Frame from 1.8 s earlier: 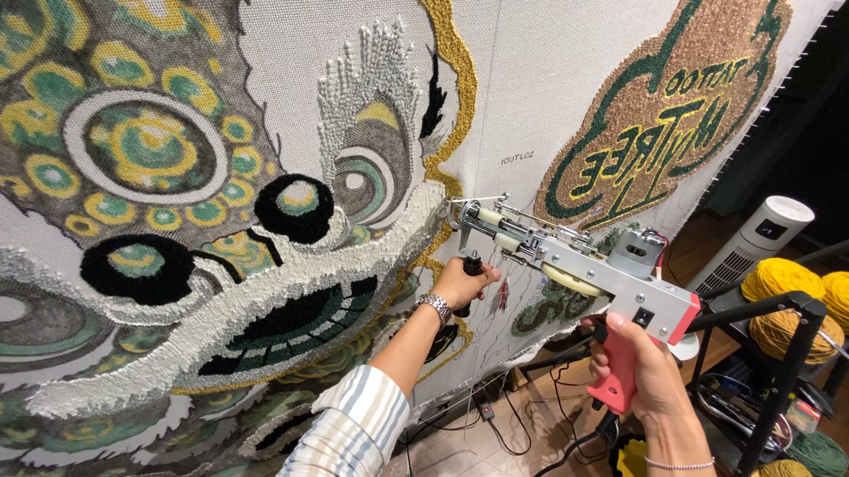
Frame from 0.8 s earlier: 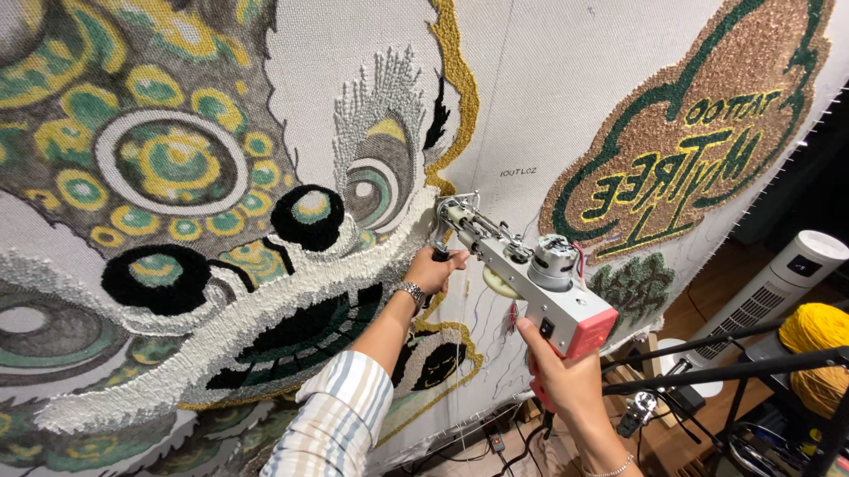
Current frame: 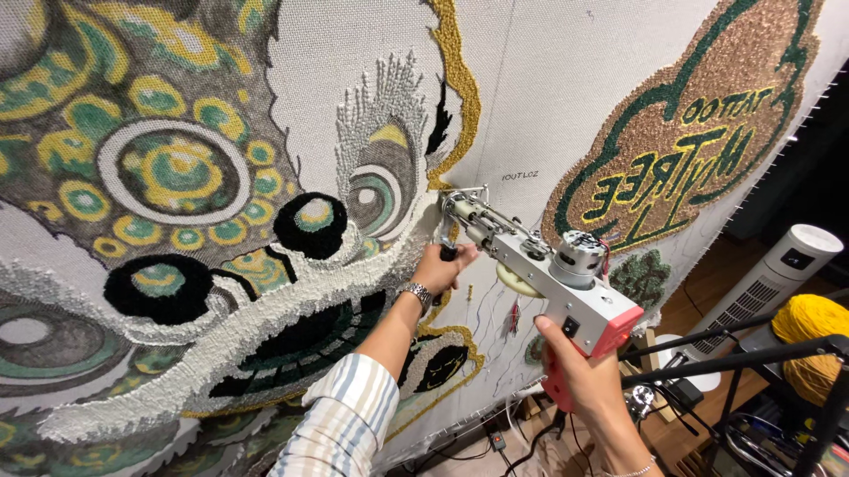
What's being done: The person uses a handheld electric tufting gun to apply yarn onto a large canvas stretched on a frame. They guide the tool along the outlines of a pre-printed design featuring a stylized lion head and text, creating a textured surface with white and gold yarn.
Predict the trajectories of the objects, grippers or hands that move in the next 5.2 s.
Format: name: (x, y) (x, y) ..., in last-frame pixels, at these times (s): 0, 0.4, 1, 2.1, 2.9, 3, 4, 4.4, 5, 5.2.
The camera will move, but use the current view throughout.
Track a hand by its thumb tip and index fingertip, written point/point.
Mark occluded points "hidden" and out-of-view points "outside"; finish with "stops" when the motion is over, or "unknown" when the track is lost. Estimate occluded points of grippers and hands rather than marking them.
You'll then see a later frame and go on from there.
silver and pink tufting gun: (550, 282) (606, 285) (630, 306) (575, 288) (529, 288) (527, 286) (527, 284) (522, 288) (601, 290) (629, 303)
white yarn strand: (475, 364) (507, 372) (513, 391) (490, 377) (474, 362) (480, 361) (471, 362) (468, 362) (498, 375) (500, 386)
left hand: (478, 252)/(473, 250) (517, 273)/(515, 273) (527, 296)/(525, 295) (495, 275)/(491, 282) (464, 256)/(459, 264) (464, 256)/(458, 267) (463, 252)/(463, 259) (467, 254)/(466, 261) (513, 279)/(514, 277) (526, 292)/(520, 298)
right hand: (543, 324)/(550, 328) (625, 337)/(616, 327) (654, 364)/(649, 349) (576, 336)/(584, 329) (523, 331)/(528, 339) (523, 330)/(529, 339) (526, 335)/(534, 344) (521, 344)/(533, 337) (626, 348)/(617, 340) (660, 363)/(653, 346)

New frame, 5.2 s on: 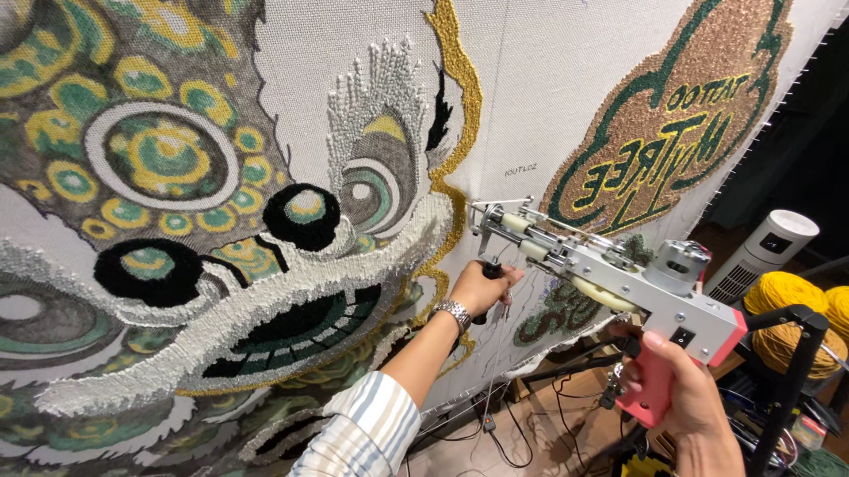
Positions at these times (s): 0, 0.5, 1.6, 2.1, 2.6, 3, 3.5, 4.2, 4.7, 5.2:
silver and pink tufting gun: (621, 284) (599, 286) (597, 285) (596, 280) (593, 280) (568, 268) (522, 267) (517, 266) stops
white yarn strand: (496, 368) (492, 375) (483, 370) (500, 366) (496, 368) (466, 365) (457, 348) (467, 343) (456, 336) (473, 345)
left hand: (520, 276)/(514, 282) (509, 279)/(506, 287) (501, 279)/(499, 282) (496, 275)/(498, 278) (491, 283)/(494, 286) (487, 266)/(480, 272) (449, 243)/(441, 260) (450, 235)/(442, 254) (452, 233)/(447, 246) (455, 240)/(449, 255)
right hand: (651, 340)/(644, 324) (625, 340)/(617, 330) (617, 332)/(596, 336) (614, 329)/(600, 333) (613, 327)/(602, 331) (581, 316)/(573, 318) (524, 310)/(533, 318) (521, 310)/(528, 327) (519, 314)/(532, 297) (520, 319)/(538, 288)

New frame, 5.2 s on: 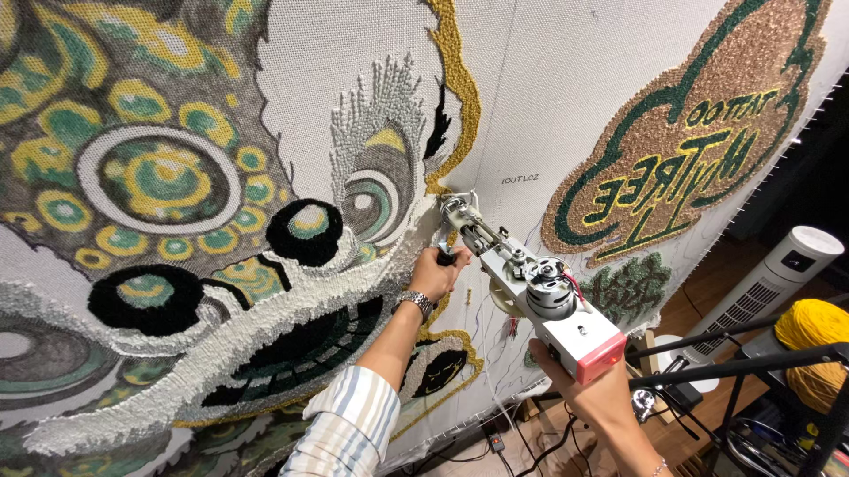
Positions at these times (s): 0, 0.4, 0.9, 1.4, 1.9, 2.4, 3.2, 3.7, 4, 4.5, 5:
silver and pink tufting gun: (528, 289) (599, 290) (642, 309) (471, 333) (400, 352) (499, 358) (618, 346) (603, 347) (602, 343) (598, 340) (585, 333)
white yarn strand: (482, 368) (492, 383) (512, 394) (421, 447) outside (423, 460) (499, 438) (485, 440) (490, 440) (477, 440) (476, 437)
left hand: (466, 258)/(459, 273) (512, 278)/(519, 278) (517, 296)/(527, 289) (400, 351)/(410, 353) (349, 387)/(359, 386) (417, 379)/(416, 372) (515, 337)/(514, 342) (509, 331)/(511, 340) (505, 332)/(506, 339) (501, 337)/(495, 341) (496, 326)/(489, 333)
right hand: (533, 350)/(552, 316) (626, 354)/(623, 339) (685, 370)/(664, 339) (608, 302)/(538, 314) (480, 392)/(477, 379) (556, 407)/(549, 395) (661, 411)/(647, 410) (638, 403)/(629, 403) (635, 400)/(617, 401) (628, 395)/(602, 402) (614, 386)/(600, 391)

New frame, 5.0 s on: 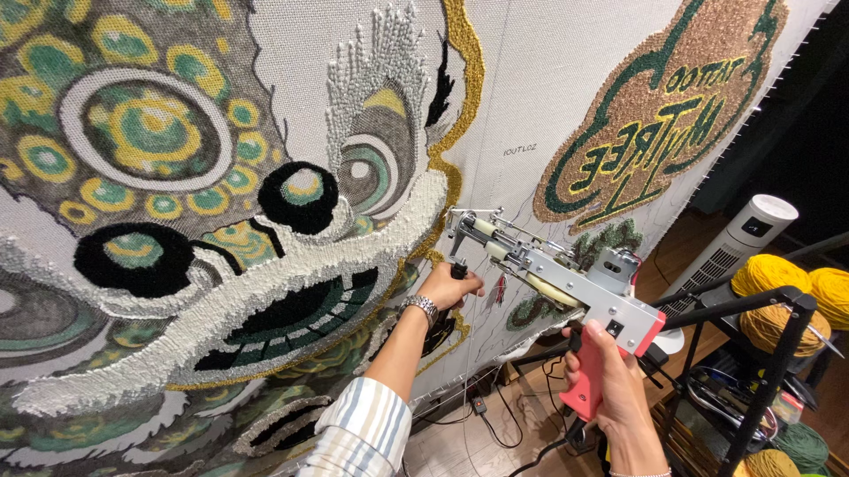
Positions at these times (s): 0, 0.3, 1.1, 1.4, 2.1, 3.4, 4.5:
silver and pink tufting gun: (565, 281) (540, 271) (498, 268) (498, 271) (500, 263) (501, 255) (498, 247)
white yarn strand: (464, 384) (462, 365) (465, 362) (469, 358) (477, 357) (502, 371) hidden
left hand: (481, 281)/(474, 288) (472, 263)/(462, 272) (433, 236)/(418, 255) (432, 234)/(418, 251) (434, 227)/(419, 246) (440, 217)/(424, 240) (445, 207)/(429, 232)
right hand: (592, 324)/(579, 332) (555, 314)/(561, 305) (497, 310)/(502, 321) (496, 310)/(502, 319) (499, 310)/(505, 322) (502, 304)/(511, 295) (505, 299)/(515, 277)

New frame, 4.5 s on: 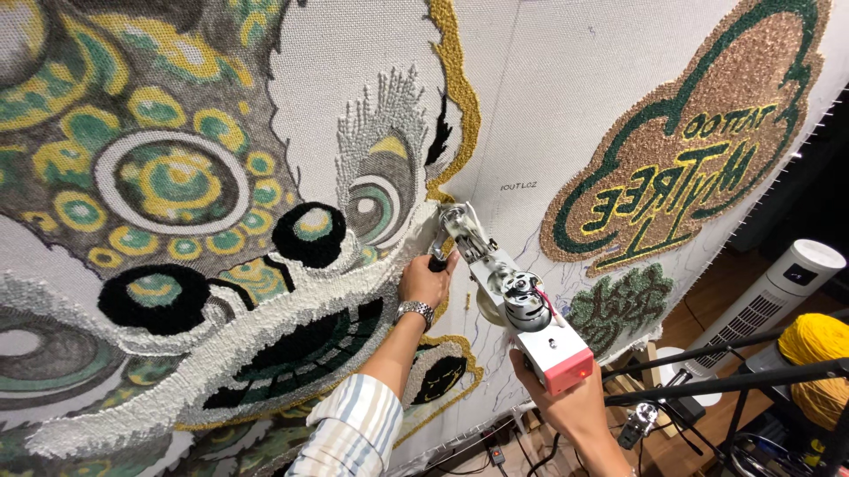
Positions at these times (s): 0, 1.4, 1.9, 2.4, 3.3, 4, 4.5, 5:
silver and pink tufting gun: (511, 298) (608, 336) (522, 353) (544, 380) (588, 406) (319, 425) outside outside
white yarn strand: hidden (489, 432) (429, 463) outside outside outside outside (435, 436)
left hand: (459, 254)/(443, 277) (497, 332)/(506, 326) (440, 366)/(446, 361) (465, 397)/(461, 392) (499, 462)/(503, 449) outside outside outside
right hand: (515, 356)/(527, 333) (661, 398)/(610, 385) (572, 386)/(556, 392) (609, 419)/(598, 419) outside/(569, 455) outside (655, 261)/(623, 258) unknown

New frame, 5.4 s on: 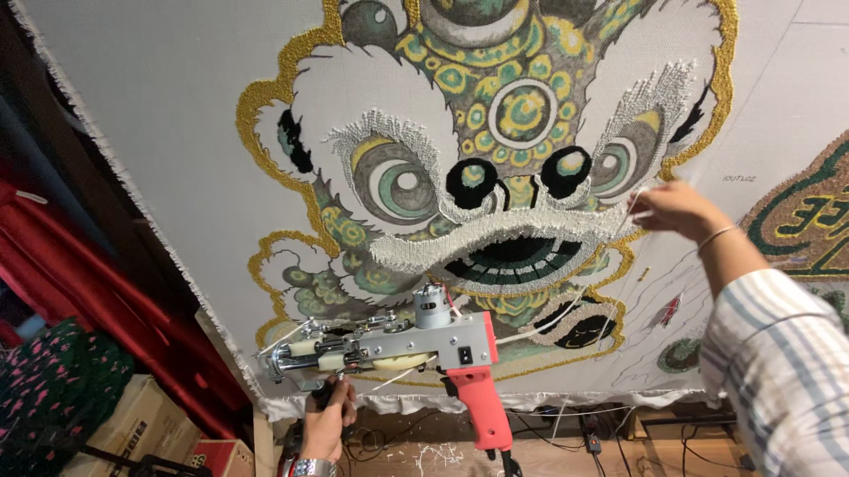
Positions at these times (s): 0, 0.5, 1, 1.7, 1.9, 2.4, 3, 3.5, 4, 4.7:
silver and pink tufting gun: (398, 343) (436, 325) (490, 330) (581, 349) (614, 347) (684, 361) (707, 359) (725, 353) (741, 349) (702, 326)
white yarn strand: (584, 289) (598, 325) (649, 394) (556, 429) (547, 435) (546, 444) (563, 441) (570, 441) (597, 436) (556, 388)
left hand: (346, 381)/(351, 392) (385, 360)/(391, 368) (426, 354)/(429, 351) (503, 350)/(507, 360) (527, 350)/(532, 345) (582, 346)/(571, 353) (597, 349)/(597, 346) (600, 351)/(605, 344) (629, 342)/(624, 341) (598, 305)/(585, 290)
right hand: (632, 189)/(627, 203) (659, 240)/(661, 246) (744, 346)/(735, 352) (709, 443)/(670, 416) (696, 422)/(656, 419) (740, 409)/(708, 425) (766, 413)/(723, 412) (788, 405)/(744, 404) (810, 397)/(748, 398) (741, 378)/(705, 372)

